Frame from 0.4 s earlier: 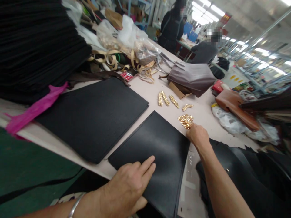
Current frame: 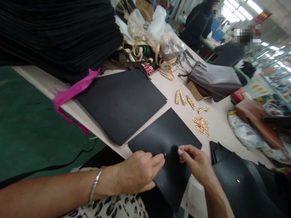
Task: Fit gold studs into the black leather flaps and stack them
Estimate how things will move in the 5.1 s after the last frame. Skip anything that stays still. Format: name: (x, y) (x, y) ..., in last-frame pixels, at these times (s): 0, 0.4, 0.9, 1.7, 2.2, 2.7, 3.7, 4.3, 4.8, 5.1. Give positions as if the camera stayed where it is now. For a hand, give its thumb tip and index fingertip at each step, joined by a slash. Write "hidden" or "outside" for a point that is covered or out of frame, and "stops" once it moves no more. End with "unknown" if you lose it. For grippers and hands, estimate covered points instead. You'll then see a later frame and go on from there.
black leather flap: (166, 154) (167, 150) (168, 148) (165, 152) (257, 197) (247, 207) (230, 187) (224, 184) (239, 184) (239, 184)
gold stud cap: (179, 150) (165, 157) (166, 154) (165, 156) (238, 173) (242, 184) (243, 171) (236, 166) (245, 172) (245, 172)
left hand: (155, 183)/(165, 162) (156, 184)/(165, 162) (157, 182)/(164, 164) (145, 166)/(162, 168) (208, 192)/(202, 171) (232, 198)/(219, 179) (227, 184)/(210, 161) (225, 183)/(214, 162) (228, 165)/(218, 164) (216, 159)/(219, 164)
right hand: (181, 148)/(178, 148) (167, 155)/(165, 156) (168, 154)/(167, 157) (185, 136)/(188, 134) outside outside (263, 185)/(267, 184) (253, 177)/(251, 174) (257, 187)/(256, 179) (225, 197)/(223, 182)

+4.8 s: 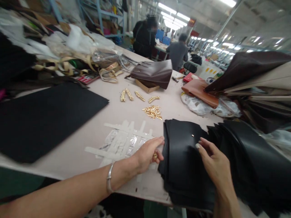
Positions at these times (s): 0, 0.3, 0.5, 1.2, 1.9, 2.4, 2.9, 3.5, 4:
handful of gold snap studs: (155, 157) (144, 156) (130, 160) (76, 161) hidden hidden hidden (49, 156) (41, 162)
left hand: (163, 137)/(165, 141) (145, 136)/(154, 140) (134, 139)/(143, 140) (72, 162)/(88, 158) (72, 160)/(82, 158) (73, 165)/(84, 159) (47, 160)/(63, 152) (44, 158)/(67, 141) (41, 163)/(64, 146)
right hand: (197, 145)/(199, 140) (155, 167)/(152, 154) (135, 166)/(131, 157) (83, 164)/(74, 156) (69, 165)/(61, 156) (72, 165)/(62, 155) (56, 162)/(33, 155) (57, 154)/(53, 146) (51, 163)/(24, 161)

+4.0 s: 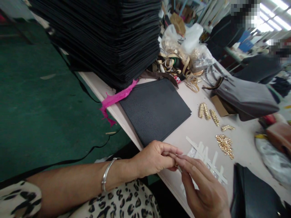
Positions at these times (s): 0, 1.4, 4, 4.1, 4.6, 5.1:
black leather flap: (155, 111) (155, 111) (180, 153) (185, 154) (181, 156) (184, 158)
handful of gold snap studs: (176, 163) (168, 153) hidden hidden hidden hidden
left hand: (179, 166)/(185, 155) (170, 151)/(171, 146) (170, 169)/(190, 160) (170, 172)/(188, 162) (168, 175)/(185, 166) (179, 189)/(186, 169)
right hand: (184, 170)/(175, 160) (172, 162)/(165, 155) (218, 161)/(213, 155) (225, 163)/(220, 156) (228, 154)/(223, 153) (225, 152)/(222, 153)

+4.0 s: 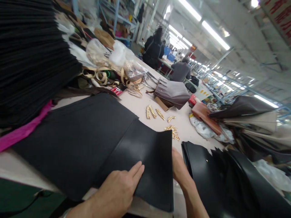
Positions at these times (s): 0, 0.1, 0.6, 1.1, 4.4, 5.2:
black leather flap: (139, 163) (141, 162) (139, 166) (145, 166) (207, 177) (207, 177)
gold stud cap: hidden hidden hidden (176, 139) (208, 164) (208, 164)
left hand: (122, 193)/(145, 167) (125, 195)/(145, 169) (126, 199)/(143, 175) (139, 205)/(143, 178) (143, 210)/(147, 187) (52, 213)/(74, 186)
right hand: (168, 152)/(165, 148) (174, 149)/(171, 146) (176, 140)/(174, 141) (174, 140)/(173, 141) (190, 216)/(188, 199) (106, 174)/(109, 173)

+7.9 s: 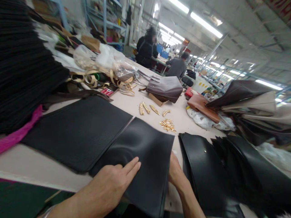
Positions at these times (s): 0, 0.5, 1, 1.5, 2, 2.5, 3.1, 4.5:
black leather flap: (139, 160) (134, 161) (137, 164) (134, 161) (132, 160) (132, 159) (133, 164) (190, 183)
gold stud cap: hidden hidden (172, 130) (127, 168) (123, 170) (127, 164) (130, 165) (192, 169)
left hand: (115, 184)/(141, 164) (108, 204)/(137, 172) (131, 204)/(140, 174) (133, 206)/(139, 177) (133, 206)/(139, 177) (133, 205)/(138, 179) (127, 199)/(139, 183) (126, 201)/(133, 166)

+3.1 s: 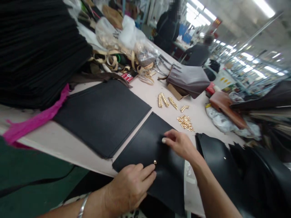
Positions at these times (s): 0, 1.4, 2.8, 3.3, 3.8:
black leather flap: (155, 159) (236, 206) stops
gold stud cap: (155, 162) (228, 164) stops
left hand: (144, 188)/(155, 175) (154, 201)/(157, 162) (104, 179)/(115, 145) (80, 183)/(97, 136) (64, 186)/(91, 140)

